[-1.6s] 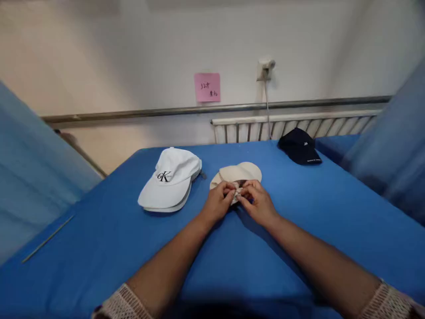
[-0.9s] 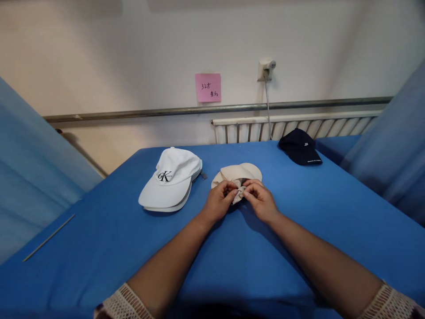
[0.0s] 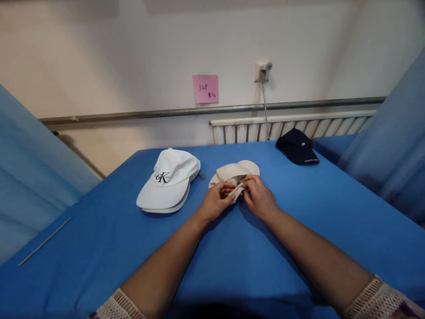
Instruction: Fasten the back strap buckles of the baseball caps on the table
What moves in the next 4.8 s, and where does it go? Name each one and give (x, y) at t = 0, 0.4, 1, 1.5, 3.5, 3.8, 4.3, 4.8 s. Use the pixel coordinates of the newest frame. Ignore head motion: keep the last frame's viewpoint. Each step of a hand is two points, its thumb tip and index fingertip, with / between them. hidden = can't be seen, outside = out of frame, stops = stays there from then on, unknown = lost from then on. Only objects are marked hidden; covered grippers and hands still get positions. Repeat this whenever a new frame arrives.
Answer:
beige baseball cap: (234, 174) (233, 174) (234, 177) (236, 178) (246, 188) (244, 197) (242, 195) (234, 196)
left hand: (239, 196)/(236, 189) (232, 191)/(232, 185) (233, 199)/(236, 197) (236, 201)/(241, 201) unknown
right hand: (247, 191)/(242, 188) (249, 196)/(243, 192) (245, 198)/(245, 196) (251, 195)/(248, 194) (256, 184)/(254, 184) (255, 187)/(253, 186) (261, 184)/(257, 177) (251, 196)/(249, 197)

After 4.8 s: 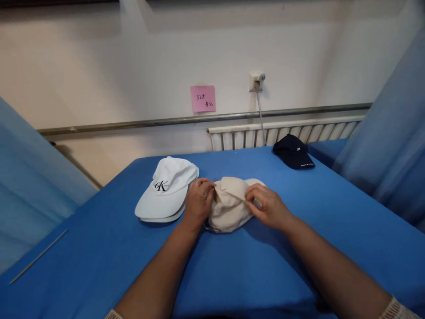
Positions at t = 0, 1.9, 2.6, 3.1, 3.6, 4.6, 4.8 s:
beige baseball cap: (232, 203) hidden hidden (344, 190) stops
white CK baseball cap: (168, 186) (168, 186) (168, 186) (168, 186) (170, 181) (236, 197) (235, 199)
left hand: (213, 190)/(217, 188) (233, 205)/(234, 204) (234, 209)/(236, 209) (225, 205)/(228, 201) (174, 181)/(172, 182) (215, 186)/(220, 183) (212, 182)/(215, 174)

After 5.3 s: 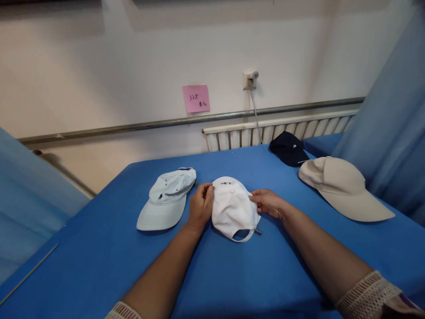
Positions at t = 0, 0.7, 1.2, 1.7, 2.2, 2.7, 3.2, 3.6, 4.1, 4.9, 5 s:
white CK baseball cap: (233, 206) (243, 189) (240, 182) (240, 181) (238, 181) stops
left hand: (211, 188)/(212, 185) (257, 230)/(260, 220) (230, 210)/(234, 208) (230, 213)/(234, 210) (229, 203)/(232, 202) (232, 201)/(234, 203) (233, 201)/(233, 206) (234, 203)/(234, 207) (234, 202)/(235, 206) (236, 206)/(239, 202) (234, 205)/(237, 202)
right hand: (247, 198)/(249, 198) (263, 180)/(265, 179) (260, 187)/(261, 183) (244, 210)/(250, 205) (247, 198)/(250, 202) (245, 192)/(247, 194) stops

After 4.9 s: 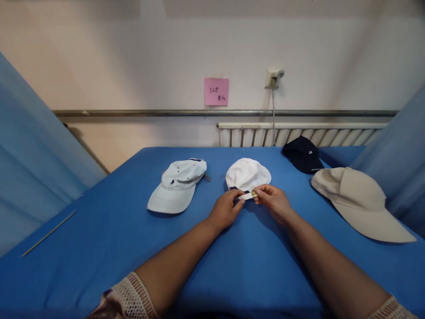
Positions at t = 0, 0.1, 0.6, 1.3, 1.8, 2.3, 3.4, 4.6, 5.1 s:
left hand: (245, 201)/(248, 197) (243, 200)/(246, 197) (240, 198)/(242, 194) (246, 203)/(244, 200) (243, 199)/(239, 198) (244, 198)/(243, 201) (246, 197)/(239, 199) (248, 198)/(240, 196) (248, 202)/(243, 195)
right hand: (255, 191)/(255, 193) (255, 191)/(254, 193) (253, 192)/(253, 193) (248, 196)/(248, 198) (248, 195)/(253, 202) (251, 194)/(254, 199) (252, 192)/(253, 198) (247, 198)/(251, 198) (252, 194)/(255, 196)

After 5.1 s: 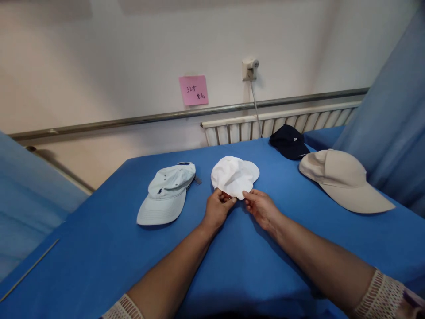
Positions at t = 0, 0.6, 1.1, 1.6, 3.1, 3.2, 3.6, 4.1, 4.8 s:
white CK baseball cap: (234, 176) (233, 178) (234, 182) (230, 187) (226, 184) (226, 184) (223, 182) (225, 174) (259, 144)
left hand: (239, 200)/(233, 194) (216, 190)/(216, 191) (218, 188)/(212, 178) (209, 182)/(206, 179) (191, 179)/(192, 180) (193, 180)/(193, 180) (207, 185)/(206, 189) (210, 187)/(210, 188) (225, 199)/(228, 197)
right hand: (241, 192)/(245, 194) (246, 195)/(250, 192) (245, 201)/(247, 193) (234, 208)/(231, 208) (258, 189)/(260, 186) (256, 190)/(258, 188) (249, 197)/(249, 192) (251, 187)/(256, 185) (265, 155)/(263, 156)

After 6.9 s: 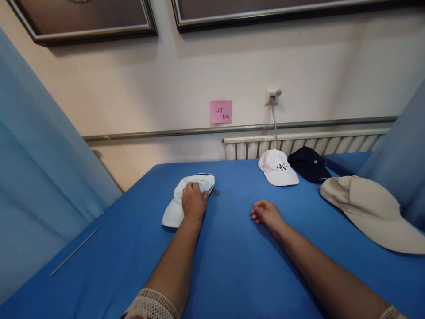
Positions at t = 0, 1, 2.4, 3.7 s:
pale blue baseball cap: (185, 195) (244, 214) (251, 190) (244, 189)
left hand: (205, 191)/(200, 185) (224, 192)/(229, 191) (237, 206)/(240, 201) (249, 212)/(252, 210)
right hand: (254, 209)/(255, 207) (261, 200)/(265, 202) (270, 196)/(272, 196) (251, 216)/(252, 211)

